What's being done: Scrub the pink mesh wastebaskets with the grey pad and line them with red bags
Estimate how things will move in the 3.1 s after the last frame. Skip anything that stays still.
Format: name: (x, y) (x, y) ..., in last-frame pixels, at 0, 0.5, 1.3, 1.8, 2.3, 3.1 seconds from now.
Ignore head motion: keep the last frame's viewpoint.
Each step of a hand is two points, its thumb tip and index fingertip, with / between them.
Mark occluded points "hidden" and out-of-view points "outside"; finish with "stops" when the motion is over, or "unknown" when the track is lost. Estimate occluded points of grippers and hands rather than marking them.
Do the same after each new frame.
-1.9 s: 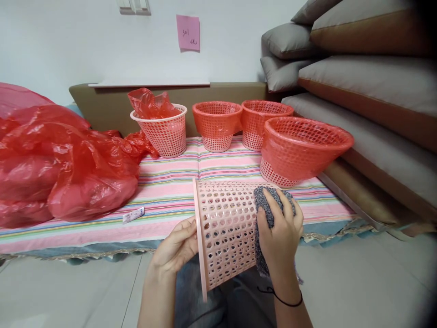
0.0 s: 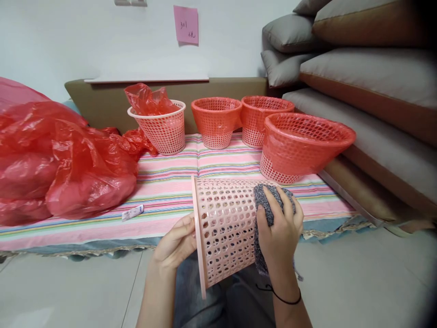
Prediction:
pink mesh wastebasket: (240, 226) (241, 226) (240, 227) (240, 232) (238, 239) (241, 243)
grey scrubbing pad: (267, 220) (268, 220) (267, 222) (250, 229) (240, 234) (266, 229)
left hand: (202, 224)/(207, 217) (199, 222)/(193, 214) (201, 223)/(189, 218) (199, 238)/(184, 231) (200, 247)/(182, 243) (201, 255)/(187, 240)
right hand: (263, 206)/(264, 189) (263, 207)/(264, 189) (262, 207)/(264, 190) (235, 219)/(235, 198) (231, 221)/(228, 200) (260, 214)/(261, 196)

